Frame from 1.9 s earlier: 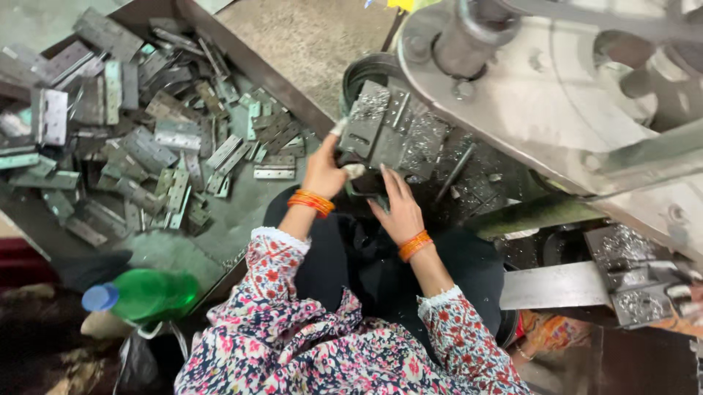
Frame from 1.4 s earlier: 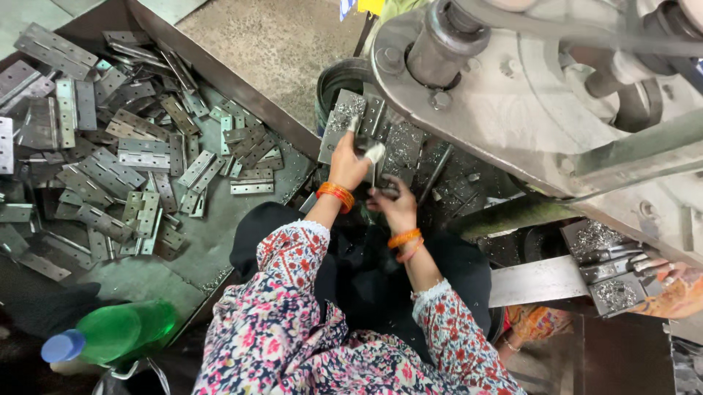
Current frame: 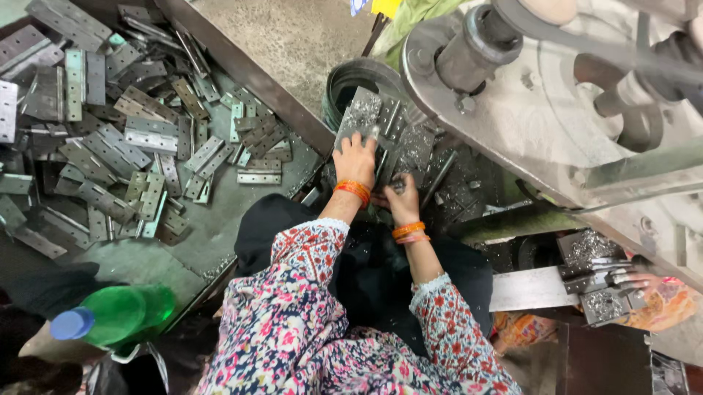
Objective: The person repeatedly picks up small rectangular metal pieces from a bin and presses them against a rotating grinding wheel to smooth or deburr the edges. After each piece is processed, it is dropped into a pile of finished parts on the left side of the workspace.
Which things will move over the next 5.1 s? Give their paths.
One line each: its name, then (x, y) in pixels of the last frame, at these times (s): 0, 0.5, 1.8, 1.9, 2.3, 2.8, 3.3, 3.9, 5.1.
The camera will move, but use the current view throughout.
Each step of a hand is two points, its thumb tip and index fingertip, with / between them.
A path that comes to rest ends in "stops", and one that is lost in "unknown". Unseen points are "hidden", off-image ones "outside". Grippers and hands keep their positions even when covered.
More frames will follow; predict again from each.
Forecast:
black-grip machine lever: (397, 184) (401, 180) (375, 244) (376, 235) (367, 250) (364, 252) (361, 256) (373, 226) hidden
steel hinge: (383, 162) (382, 164) (385, 134) (384, 135) (381, 131) (382, 126) (386, 123) (374, 155) (376, 153)
left hand: (365, 163)/(370, 145) (366, 153)/(367, 140) (372, 160)/(370, 157) (372, 159)/(371, 158) (371, 156)/(369, 155) (372, 152)/(370, 148) (379, 148)/(378, 132) (368, 182)/(364, 175) (365, 165)/(367, 153)
right hand: (386, 189)/(393, 178) (391, 184)/(400, 175) (368, 257)/(385, 230) (373, 252)/(384, 227) (362, 264)/(378, 236) (359, 265)/(375, 241) (357, 266)/(373, 241) (370, 239)/(383, 213) (374, 186)/(375, 169)

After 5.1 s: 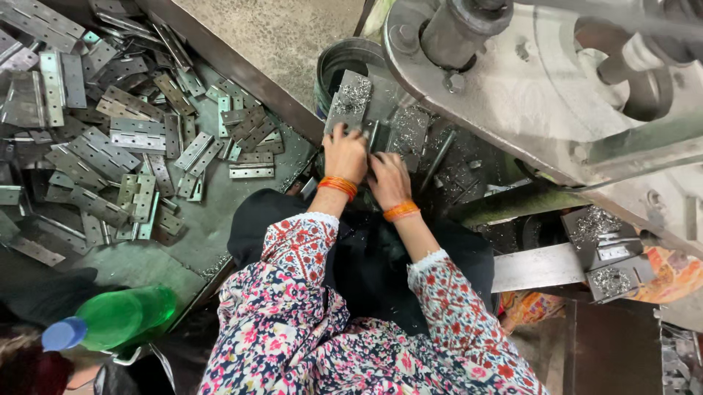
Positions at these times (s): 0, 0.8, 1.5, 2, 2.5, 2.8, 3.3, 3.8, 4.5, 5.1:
black-grip machine lever: hidden (374, 226) (373, 222) (370, 239) (367, 242) (369, 241) (372, 229) (376, 225) (377, 222) (375, 228)
steel hinge: (371, 139) (374, 125) (369, 126) (374, 126) (372, 118) (375, 113) (377, 107) (379, 102) stops
left hand: (361, 152)/(362, 140) (368, 149)/(363, 142) (372, 155)/(366, 151) (372, 151)/(368, 148) (370, 144)/(368, 140) (370, 137)/(368, 133) (375, 137)/(369, 136) (383, 140)/(372, 127) (328, 137)/(319, 127) (254, 208)/(256, 201)
right hand: (371, 174)/(371, 156) (368, 239)/(380, 207) (369, 237)/(380, 206) (366, 251)/(380, 220) (362, 256)/(375, 225) (364, 252)/(377, 222) (368, 245)/(380, 215) (371, 241)/(383, 211) (373, 239)/(384, 209) (369, 239)/(381, 205)

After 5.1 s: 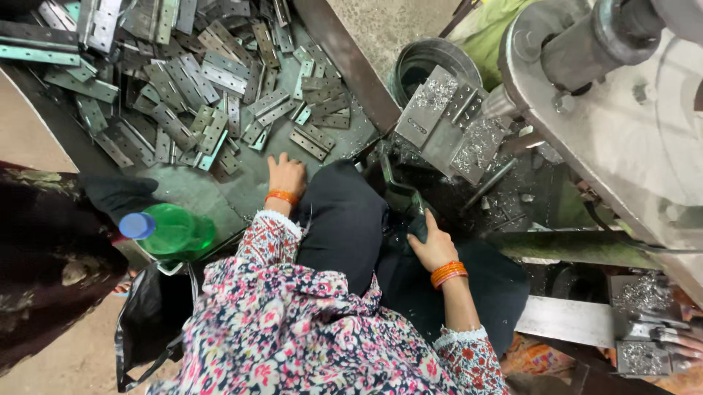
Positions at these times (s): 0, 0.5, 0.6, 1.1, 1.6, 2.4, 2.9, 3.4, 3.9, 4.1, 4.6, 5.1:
black-grip machine lever: (417, 226) (420, 225) (415, 224) (412, 222) (414, 217) (398, 238) (409, 225) (412, 225) (406, 232) (406, 232) (411, 228) (398, 239)
steel hinge: (312, 140) (329, 147) (348, 142) (411, 125) (440, 134) (443, 125) (444, 116) (450, 111) (447, 113) (451, 111) (454, 110) (459, 109)
left hand: (299, 174)/(302, 168) (252, 174)/(291, 156) (289, 171)/(365, 159) (413, 128)/(426, 86) (427, 149)/(425, 144) (432, 142)/(428, 140) (428, 136)/(427, 132) (433, 132)/(432, 129) (434, 139)/(435, 124) (439, 138)/(438, 123) (440, 136)/(438, 122) (439, 133)/(442, 117)
right hand: (408, 236)/(428, 206) (410, 237)/(430, 206) (406, 237)/(425, 213) (406, 237)/(427, 206) (408, 234)/(429, 201) (388, 249)/(412, 220) (403, 236)/(422, 207) (405, 238)/(424, 213) (398, 245)/(420, 217) (400, 242)/(420, 215) (406, 240)/(424, 213) (388, 251)/(411, 222)

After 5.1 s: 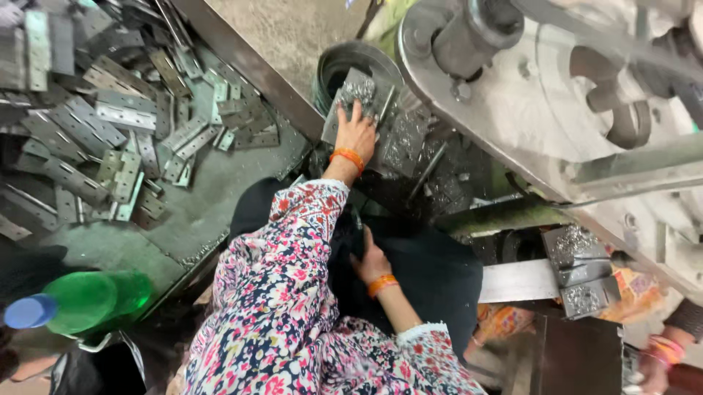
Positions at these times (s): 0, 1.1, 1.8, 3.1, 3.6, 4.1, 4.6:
black-grip machine lever: (357, 241) (407, 180) hidden (364, 232) (366, 229) (368, 225) (362, 240)
steel hinge: (386, 105) (373, 135) (388, 135) (378, 116) (378, 111) (378, 104) (381, 102)
left hand: (372, 132)/(371, 116) (374, 142)/(366, 136) (370, 154)/(368, 143) (371, 139)/(367, 136) (368, 131)/(366, 127) (372, 136)/(367, 131) (378, 132)/(372, 117)
right hand: (349, 255)/(366, 222) (400, 184)/(413, 167) (384, 172)/(382, 151) (360, 247)/(374, 213) (363, 242)/(375, 210) (362, 240)/(375, 207) (356, 250)/(372, 217)

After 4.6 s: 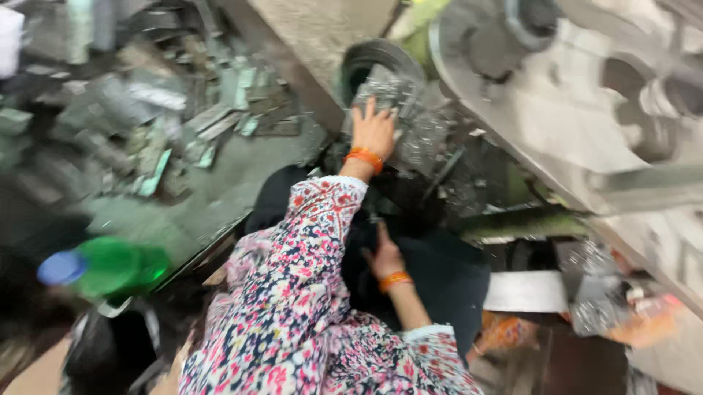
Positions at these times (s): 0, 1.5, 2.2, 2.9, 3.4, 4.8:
black-grip machine lever: (371, 237) (385, 215) (370, 232) (364, 238) (371, 231) (380, 214)
steel hinge: (213, 122) (375, 127) (395, 123) (398, 114) (397, 110) (396, 131)
left hand: (397, 131)/(392, 116) (358, 147)/(358, 142) (379, 148)/(376, 143) (384, 140)/(381, 134) (382, 130)/(382, 125) (378, 156)/(374, 150)
right hand: (365, 247)/(383, 215) (379, 224)/(388, 199) (364, 248)/(382, 214) (356, 249)/(375, 219) (367, 245)/(382, 213) (376, 227)/(390, 197)

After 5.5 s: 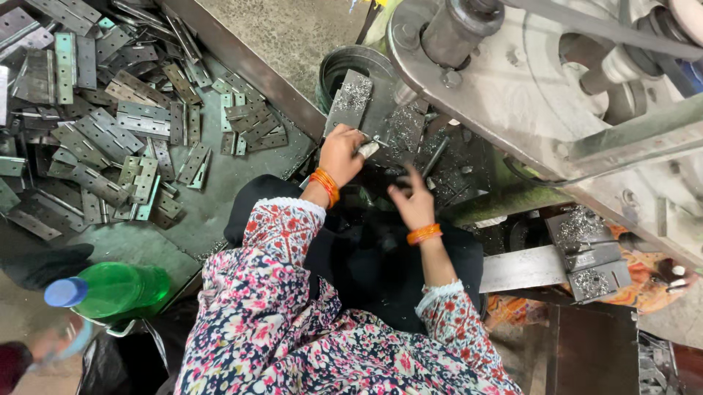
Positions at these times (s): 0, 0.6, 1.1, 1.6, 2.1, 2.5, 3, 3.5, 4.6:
black-grip machine lever: (400, 184) (378, 216) (362, 241) (369, 232) (370, 228) (362, 238) (360, 243) (374, 221) (371, 220)
steel hinge: (371, 143) (367, 137) (367, 134) (371, 123) (372, 115) (371, 110) (376, 108) stops
steel hinge: (194, 166) (194, 166) (194, 166) (194, 166) (194, 166) (194, 166) (194, 166) (194, 166) (239, 183)
left hand: (365, 153)/(367, 142) (356, 151)/(357, 140) (360, 155)/(360, 150) (364, 146)/(362, 144) (365, 137)/(364, 133) (366, 137)/(365, 129) (373, 138)/(370, 128) (265, 150)/(254, 146) (238, 180)/(222, 161)
right hand: (391, 191)/(408, 166) (366, 175)/(367, 151) (356, 254)/(369, 220) (364, 243)/(376, 213) (366, 239)/(377, 210) (358, 252)/(372, 218) (354, 255)/(370, 225) (368, 231)/(376, 203) (366, 231)/(372, 203)

